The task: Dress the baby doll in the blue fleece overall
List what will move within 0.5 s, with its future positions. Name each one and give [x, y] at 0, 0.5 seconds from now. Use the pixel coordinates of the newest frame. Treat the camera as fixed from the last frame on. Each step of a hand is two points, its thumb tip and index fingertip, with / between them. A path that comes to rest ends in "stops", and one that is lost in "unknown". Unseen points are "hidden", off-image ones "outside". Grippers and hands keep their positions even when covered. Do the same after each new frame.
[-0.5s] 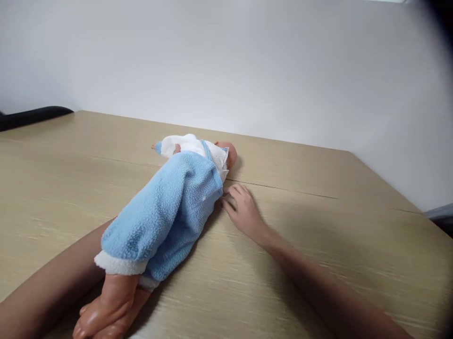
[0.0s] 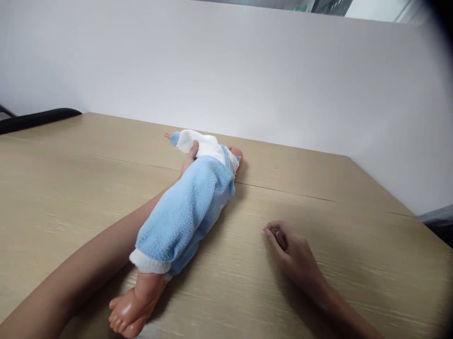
right hand: [268, 232]/[269, 235] [276, 231]/[284, 242]

